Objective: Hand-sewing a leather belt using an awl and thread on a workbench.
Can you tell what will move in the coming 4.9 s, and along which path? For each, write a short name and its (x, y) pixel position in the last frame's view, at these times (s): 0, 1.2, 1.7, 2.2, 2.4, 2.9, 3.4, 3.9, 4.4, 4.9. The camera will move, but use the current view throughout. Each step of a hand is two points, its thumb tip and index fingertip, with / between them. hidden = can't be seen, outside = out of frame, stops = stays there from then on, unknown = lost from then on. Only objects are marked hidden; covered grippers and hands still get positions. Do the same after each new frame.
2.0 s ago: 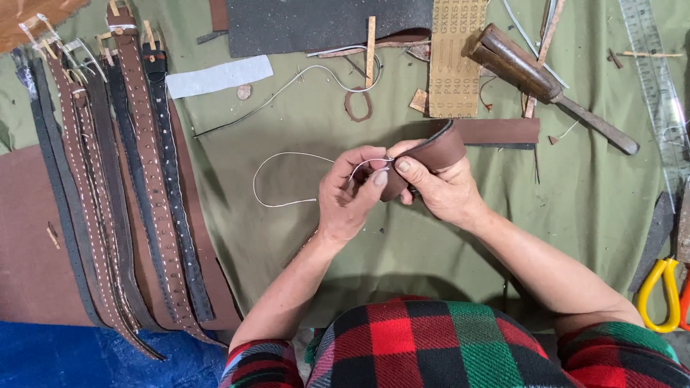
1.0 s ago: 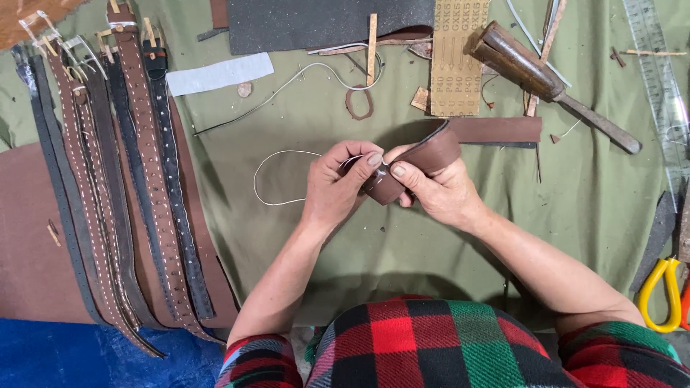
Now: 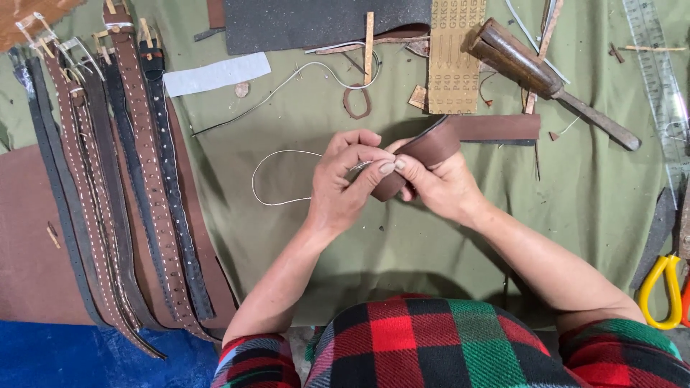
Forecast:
left hand: (387, 162)/(390, 157) (375, 154)/(378, 150) (384, 154)/(386, 151) (387, 153)/(387, 152) (385, 152)/(387, 148) (384, 166)/(387, 158) (378, 166)/(375, 161) (374, 168)/(375, 164) (383, 165)/(385, 157) (381, 164)/(381, 153)
right hand: (395, 160)/(382, 157) (394, 165)/(379, 167) (389, 173)/(377, 170) (389, 177)/(380, 168) (390, 178)/(381, 169) (398, 155)/(383, 156) (397, 162)/(382, 157) stops

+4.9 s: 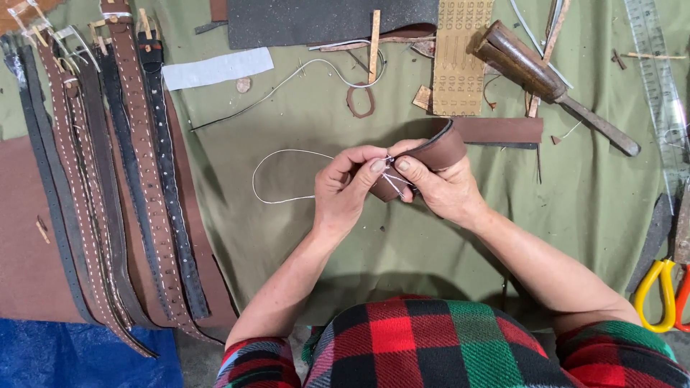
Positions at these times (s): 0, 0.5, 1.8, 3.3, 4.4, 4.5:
left hand: (387, 164)/(388, 153) (384, 154)/(381, 155) (392, 164)/(389, 160) (378, 162)/(378, 151) stops

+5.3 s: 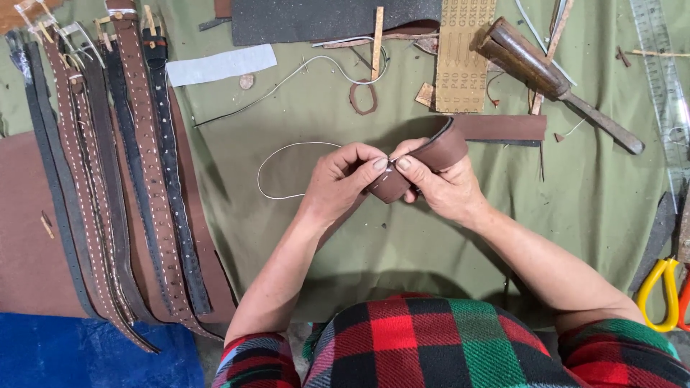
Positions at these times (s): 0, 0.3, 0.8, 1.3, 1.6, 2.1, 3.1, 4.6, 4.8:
brown leather belt strap: (430, 154) (428, 156) (425, 159) (433, 152) (431, 154) (429, 154) (424, 171) (421, 177) (407, 169)
left hand: (393, 162)/(395, 162) (385, 159)/(383, 158) (391, 160)/(390, 160) (392, 169)/(393, 164) (385, 167)/(387, 163) (382, 164)/(381, 167) (380, 189)/(381, 187) (386, 188)/(390, 197) (377, 181)/(380, 184)
right hand: (402, 161)/(393, 167) (399, 164)/(390, 166) (394, 166)/(386, 164) (399, 159)/(390, 157) (402, 158)/(392, 155) (402, 164)/(391, 160) (399, 178)/(387, 172) (403, 191)/(388, 181) (395, 195)/(386, 194)

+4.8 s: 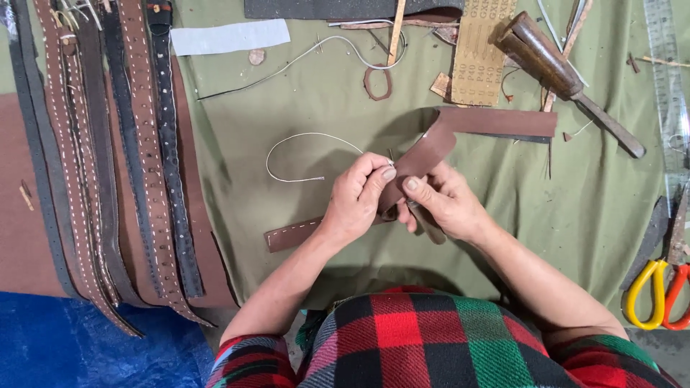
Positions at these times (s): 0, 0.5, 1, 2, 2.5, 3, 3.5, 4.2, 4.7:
brown leather belt strap: (422, 157) (417, 176) (417, 181) (420, 182) (418, 187) (430, 201) (421, 203) (422, 211) (422, 211)
white sewing thread: (307, 134) (302, 145) (302, 146) (303, 147) (301, 148) (305, 148) (302, 149) (300, 154) (298, 156)
wooden-handled awl: (426, 222) hidden hidden (414, 221) (417, 213) (436, 242) (434, 218) (430, 230) (421, 236)
left hand: (390, 168)/(392, 171) (386, 175)/(393, 178) (391, 180)/(398, 183) (403, 186)/(396, 185) (403, 187)/(397, 186) (408, 227)/(402, 204) (399, 215)/(393, 199) (405, 236)/(399, 207) (403, 235)/(396, 204)
right hand: (409, 182)/(399, 181) (406, 203)/(414, 220) (417, 204)/(402, 211) (418, 217)/(413, 222) (406, 214)/(415, 210) (432, 237)/(408, 234) (417, 226)/(429, 220) (410, 235)/(413, 225) (425, 232)/(408, 230)

